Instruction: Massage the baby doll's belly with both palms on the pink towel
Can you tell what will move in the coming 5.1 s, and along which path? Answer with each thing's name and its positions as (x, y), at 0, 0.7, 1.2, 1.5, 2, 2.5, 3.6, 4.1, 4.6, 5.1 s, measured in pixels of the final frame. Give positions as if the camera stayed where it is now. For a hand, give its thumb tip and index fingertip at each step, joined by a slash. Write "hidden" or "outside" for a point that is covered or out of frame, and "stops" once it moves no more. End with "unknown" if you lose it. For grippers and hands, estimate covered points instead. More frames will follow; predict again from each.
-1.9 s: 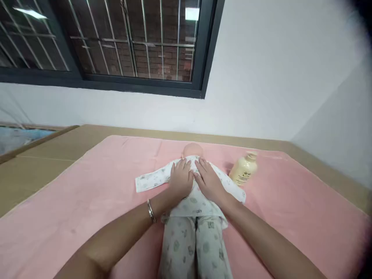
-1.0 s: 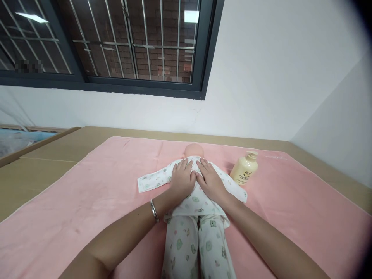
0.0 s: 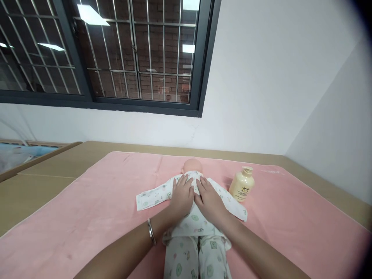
left hand: (191, 186)/(194, 179) (192, 186)/(193, 177) (192, 185)/(193, 177) (191, 185)/(190, 175) (191, 185)/(188, 175) (193, 185)/(188, 174) (191, 186)/(189, 173) (191, 186)/(188, 174) (209, 173)/(212, 170) (225, 152)/(234, 158)
right hand: (196, 192)/(196, 179) (199, 187)/(197, 178) (196, 186)/(197, 174) (196, 187)/(197, 176) (196, 187)/(198, 176) (200, 188)/(201, 180) (195, 188)/(194, 178) (199, 187)/(197, 178) (245, 173)/(244, 162) (250, 169)/(244, 162)

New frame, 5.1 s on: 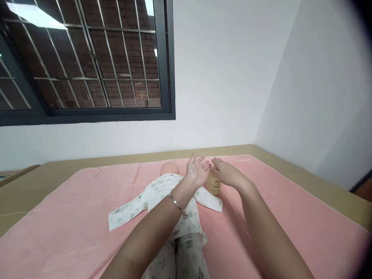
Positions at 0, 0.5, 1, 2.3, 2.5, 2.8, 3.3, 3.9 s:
left hand: (194, 153)/(204, 156) (186, 162)/(200, 164) (162, 178)/(175, 179) unknown
right hand: (216, 166)/(212, 159) (211, 163)/(214, 166) (205, 164)/(212, 165) (138, 266)/(140, 203) (149, 242)/(153, 187) outside/(135, 213) outside/(121, 244) (161, 199)/(158, 184)

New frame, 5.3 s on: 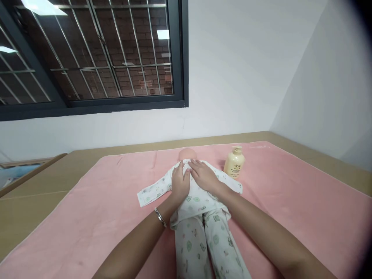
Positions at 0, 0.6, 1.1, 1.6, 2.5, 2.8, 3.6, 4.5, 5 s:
right hand: (192, 169)/(188, 163) (185, 186)/(178, 172) (190, 170)/(188, 162) (188, 180)/(187, 169) (195, 170)/(191, 164) (192, 178)/(191, 169) (192, 172)/(192, 162) (192, 173)/(193, 164) (192, 175)/(192, 166)

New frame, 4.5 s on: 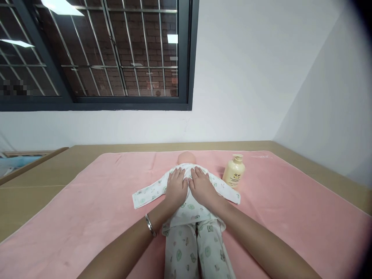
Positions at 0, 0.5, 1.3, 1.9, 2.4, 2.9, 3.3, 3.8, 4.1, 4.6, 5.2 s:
right hand: (190, 179)/(191, 169) (190, 181)/(190, 171) (188, 187)/(188, 175) (190, 183)/(191, 173) (190, 178)/(191, 167) (190, 178)/(190, 167) (191, 178)/(192, 167) (191, 182)/(190, 170) (190, 179)/(190, 170) (189, 185)/(186, 176) (189, 185)/(187, 175)

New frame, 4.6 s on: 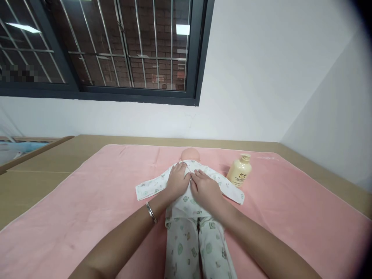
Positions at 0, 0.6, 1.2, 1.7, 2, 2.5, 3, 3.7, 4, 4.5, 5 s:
left hand: (188, 173)/(187, 164) (188, 173)/(191, 165) (189, 173)/(190, 165) (187, 172)/(188, 164) (187, 172)/(187, 165) (189, 173)/(191, 167) (217, 190)/(219, 190) (231, 142)/(239, 143) (226, 151)/(234, 153) (190, 151)/(200, 150) (176, 146)/(187, 142)
right hand: (193, 180)/(190, 172) (193, 180)/(191, 170) (197, 173)/(194, 162) (195, 174)/(192, 162) (193, 175)/(192, 162) (203, 191)/(195, 173) (257, 159)/(253, 146) (244, 157)/(238, 158) (241, 156)/(239, 160) (233, 153)/(237, 157) (232, 156)/(234, 159)

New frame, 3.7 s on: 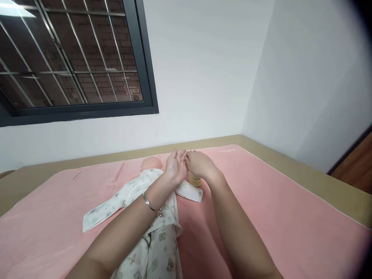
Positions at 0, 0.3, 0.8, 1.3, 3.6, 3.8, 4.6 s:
left hand: (176, 149)/(186, 147) (171, 158)/(182, 159) (116, 171)/(136, 165) (94, 169)/(119, 160) (108, 228)/(133, 195) (99, 215)/(132, 192) (136, 176)/(143, 173)
right hand: (189, 161)/(187, 162) (187, 160)/(188, 163) (182, 159)/(188, 161) (181, 161)/(186, 163) outside/(56, 232) (85, 262)/(72, 212) (148, 185)/(154, 175)

